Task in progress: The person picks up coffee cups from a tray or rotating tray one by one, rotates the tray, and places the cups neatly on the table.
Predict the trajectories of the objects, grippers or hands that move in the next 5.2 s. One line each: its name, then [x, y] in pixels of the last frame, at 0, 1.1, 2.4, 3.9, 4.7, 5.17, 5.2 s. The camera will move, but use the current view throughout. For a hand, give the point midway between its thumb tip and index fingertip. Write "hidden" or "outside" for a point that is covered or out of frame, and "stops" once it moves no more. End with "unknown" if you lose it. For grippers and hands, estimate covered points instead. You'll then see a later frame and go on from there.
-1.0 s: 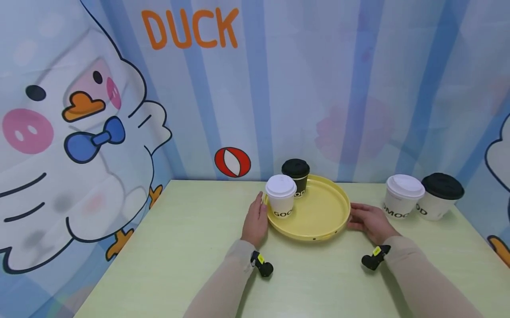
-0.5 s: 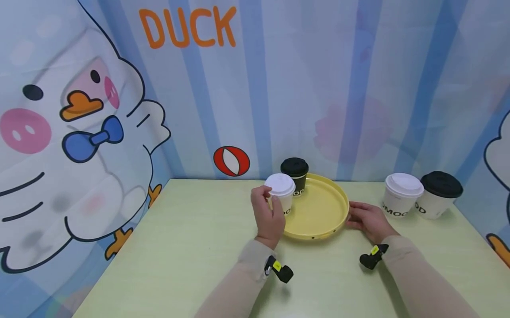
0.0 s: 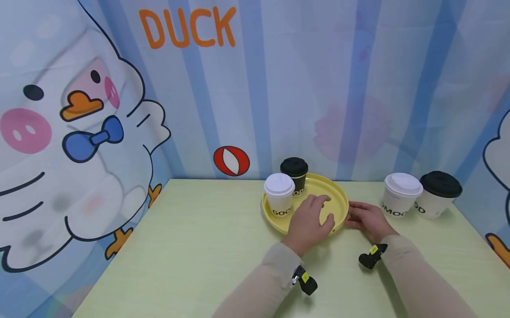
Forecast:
left hand: [323, 202] [329, 223] [318, 228] [324, 224] stops

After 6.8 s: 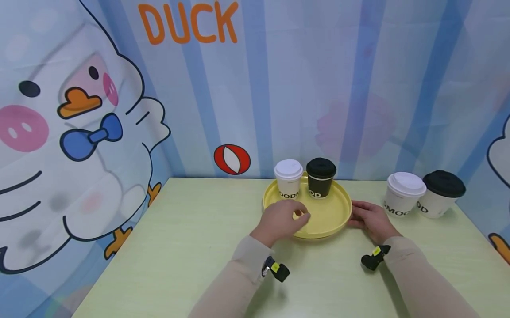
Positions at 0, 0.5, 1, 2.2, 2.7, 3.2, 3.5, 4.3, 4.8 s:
black coffee cup with black lid: [320, 178] [320, 178] [320, 178] [320, 178] [321, 174] [321, 170] [338, 158] [415, 165] [430, 208]
left hand: [302, 211] [265, 188] [266, 193] [265, 194] unknown
right hand: [342, 201] [342, 200] [342, 200] [322, 158] unknown

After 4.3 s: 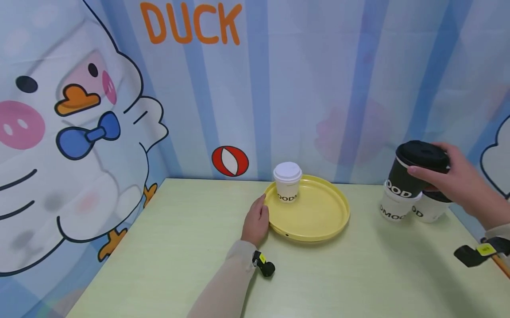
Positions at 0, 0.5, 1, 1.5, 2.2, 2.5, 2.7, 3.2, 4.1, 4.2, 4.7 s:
black coffee cup with black lid: [415, 170] [427, 212] [420, 223] stops
right hand: [407, 155] [419, 195] [413, 207] [411, 208] [409, 208] [412, 205] [412, 194] [370, 165] [349, 196] [348, 198] [339, 204]

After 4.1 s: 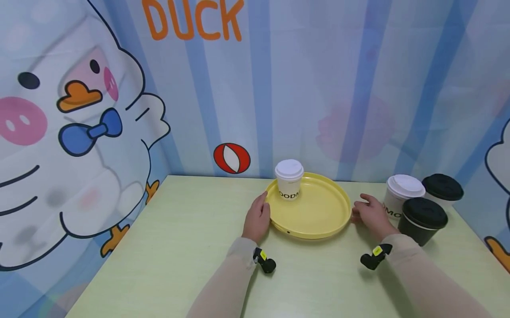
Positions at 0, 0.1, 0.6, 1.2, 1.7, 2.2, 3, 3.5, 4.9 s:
left hand: [265, 193] [265, 193] [265, 193] [266, 193] [277, 191] [325, 214] [329, 227] [324, 228] [309, 230]
right hand: [351, 194] [349, 196] [341, 202] stops

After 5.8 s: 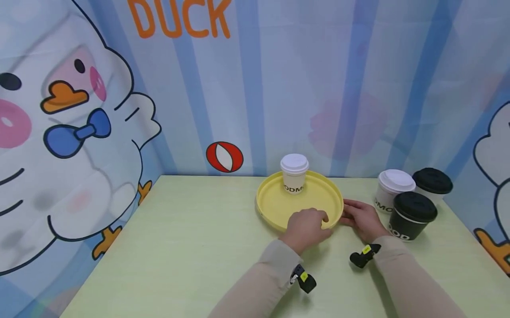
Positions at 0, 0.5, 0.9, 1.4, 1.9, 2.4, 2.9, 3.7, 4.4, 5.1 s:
left hand: [322, 221] [323, 222] [322, 223] [316, 225] [310, 227] [304, 227] [299, 227] [274, 192] [261, 191] [261, 191]
right hand: [335, 199] [335, 199] [335, 199] [335, 199] [335, 199] [336, 199] [335, 199] [336, 199] [334, 199] [339, 163]

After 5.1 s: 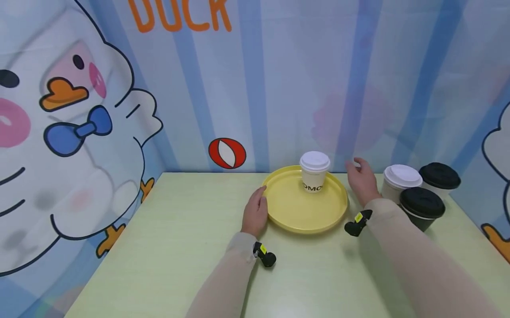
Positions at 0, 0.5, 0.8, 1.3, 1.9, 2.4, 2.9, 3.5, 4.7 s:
white coffee cup with white lid: [315, 172] [315, 172] [311, 172] [321, 160] [413, 127] [481, 154] [477, 199] [463, 212] [461, 215]
right hand: [343, 159] [312, 152] [309, 158] [319, 146] [410, 111] [476, 136] [467, 180] [456, 194] [453, 197]

